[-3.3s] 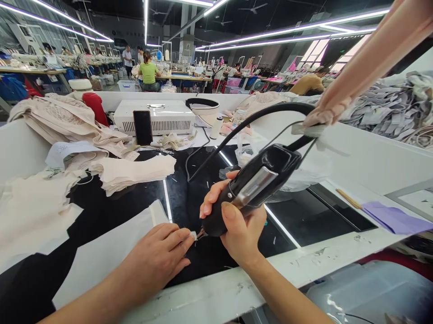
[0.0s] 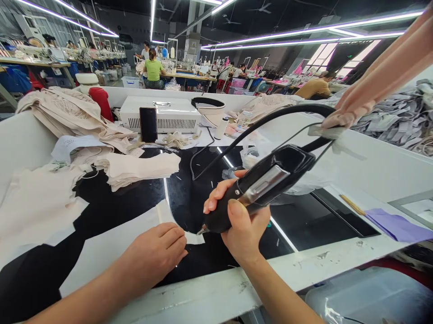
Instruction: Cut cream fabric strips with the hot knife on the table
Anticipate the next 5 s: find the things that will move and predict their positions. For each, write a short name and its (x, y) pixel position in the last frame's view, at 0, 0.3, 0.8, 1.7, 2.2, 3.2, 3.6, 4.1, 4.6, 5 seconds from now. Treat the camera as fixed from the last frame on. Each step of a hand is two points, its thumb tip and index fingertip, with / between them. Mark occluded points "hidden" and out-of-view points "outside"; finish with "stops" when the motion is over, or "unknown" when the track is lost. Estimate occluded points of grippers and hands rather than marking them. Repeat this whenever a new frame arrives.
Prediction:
black hot knife: (258, 187) (268, 191) (263, 194) (253, 179) (237, 173) (212, 173) (232, 174) (229, 174) (228, 180) (229, 187)
cream-white fabric piece: (123, 245) (123, 244) (124, 244) (170, 233) (156, 254) (154, 254) stops
left hand: (186, 249)/(187, 245) (187, 249)/(187, 245) (186, 249)/(187, 244) (165, 241)/(168, 247) (176, 233)/(184, 220) (173, 236)/(191, 216) (174, 237)/(176, 226) (175, 240)/(175, 226) (172, 238)/(179, 224) (172, 242)/(187, 218)
right hand: (226, 194)/(236, 176) (234, 202)/(240, 178) (232, 208)/(239, 181) (223, 184)/(234, 178) (213, 182)/(223, 177) (187, 187)/(201, 181) (206, 181)/(214, 176) (203, 183)/(213, 178) (199, 191)/(210, 184) (204, 200)/(208, 188)

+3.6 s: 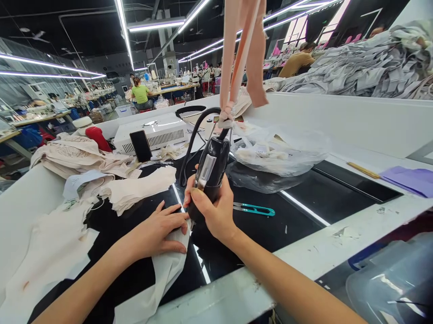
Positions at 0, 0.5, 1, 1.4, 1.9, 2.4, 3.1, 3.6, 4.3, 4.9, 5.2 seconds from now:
black hot knife: (210, 176) (206, 176) (205, 182) (204, 188) (216, 179) (222, 182) (235, 196) (230, 185) (191, 167) (197, 170) (197, 172)
cream-white fabric piece: (166, 270) (165, 270) (165, 271) (164, 273) (167, 268) (178, 242) (169, 254) (170, 257) stops
left hand: (183, 249)/(182, 237) (185, 251)/(182, 238) (182, 250)/(185, 235) (182, 255)/(192, 227) (173, 243)/(176, 238) (154, 248)/(179, 248) (175, 227)/(184, 228) (174, 234)/(185, 231) (175, 233)/(184, 232) (172, 236)/(186, 232) (173, 237)/(186, 234)
right hand: (187, 187)/(197, 181) (184, 190)/(194, 183) (181, 199)/(193, 189) (182, 205)/(190, 194) (191, 194)/(203, 185) (201, 200)/(206, 184) (214, 217)/(214, 187) (208, 200)/(211, 176) (173, 176)/(183, 163) (179, 179)/(186, 165) (178, 181)/(186, 167)

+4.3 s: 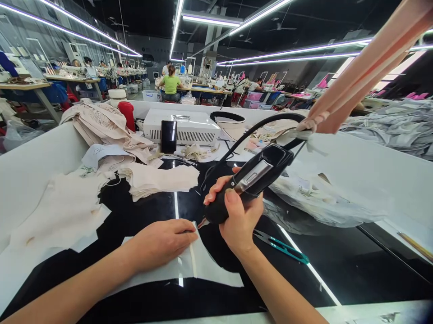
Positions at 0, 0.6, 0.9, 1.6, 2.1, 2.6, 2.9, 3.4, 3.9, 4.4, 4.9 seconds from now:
black hot knife: (248, 183) (260, 190) (259, 192) (278, 201) (268, 205) (263, 205) (277, 217) (313, 232) (351, 258) (300, 232) (287, 227)
cream-white fabric piece: (179, 267) (183, 266) (181, 266) (183, 268) (187, 268) (188, 271) (187, 272) (190, 270) (148, 257) (147, 257) (144, 258)
left hand: (188, 241)/(197, 243) (184, 243)/(198, 243) (186, 245)/(198, 246) (185, 244)/(198, 245) (191, 259)/(203, 260) (187, 261)/(202, 264) (185, 261)/(201, 264) (188, 265)/(202, 266) (202, 281)/(212, 281) stops
right hand: (223, 185)/(233, 173) (232, 193)/(242, 179) (231, 194)/(242, 181) (246, 203)/(258, 188) (240, 210)/(249, 202) (235, 211)/(245, 205) (247, 223)/(254, 210) (278, 239)/(280, 218) (309, 268)/(305, 238) (269, 243)/(272, 225) (255, 231)/(266, 217)

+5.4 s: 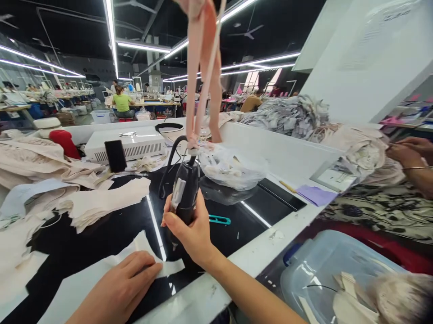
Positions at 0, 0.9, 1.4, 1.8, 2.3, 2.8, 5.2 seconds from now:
black hot knife: (184, 198) (175, 191) stops
cream-white fabric piece: (101, 274) (129, 266) (145, 271) (152, 285) (144, 302) (147, 310) hidden
teal thread snips: (216, 220) (208, 218) (223, 230) (221, 246) (191, 256) (181, 268) (214, 220)
left hand: (154, 277)/(165, 271) (139, 234)/(137, 238) (148, 241)/(137, 250) (169, 251)/(162, 248) (174, 255)/(171, 259) (176, 265)/(176, 271) unknown
right hand: (162, 211)/(176, 200) (213, 218)/(209, 219) (226, 234)/(219, 230) (227, 246)/(208, 252) (197, 260)/(182, 253) (187, 267)/(171, 261) unknown

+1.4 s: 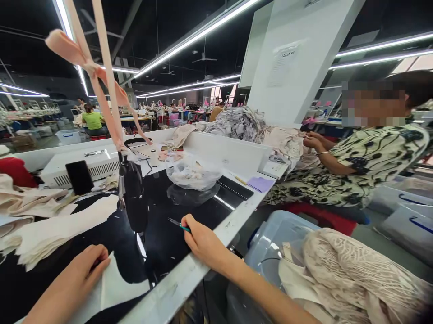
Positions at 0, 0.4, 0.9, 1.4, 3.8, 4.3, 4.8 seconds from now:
cream-white fabric piece: (112, 290) (114, 298) (103, 315) (105, 322) hidden (153, 293) (95, 319)
teal thread snips: (183, 227) (172, 239) (149, 256) (140, 270) (177, 220) stops
left hand: (114, 256)/(103, 270) (131, 258)/(129, 260) (133, 259)/(136, 267) (135, 268)/(139, 276) unknown
right hand: (189, 231)/(182, 229) (179, 239)/(168, 250) (155, 259)/(146, 258) (147, 268)/(136, 269) unknown

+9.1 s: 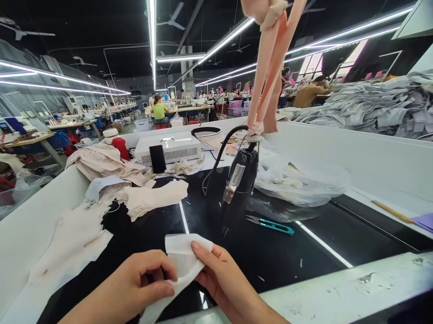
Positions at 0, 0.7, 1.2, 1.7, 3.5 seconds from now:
cream-white fabric piece: (179, 265) (178, 271) (192, 295) (180, 285) (183, 242)
left hand: (174, 288)/(172, 287) (175, 240)/(179, 248) unknown
right hand: (192, 239)/(181, 245) (187, 288)/(175, 279) outside/(181, 273) outside/(179, 322) (190, 263)/(188, 253)

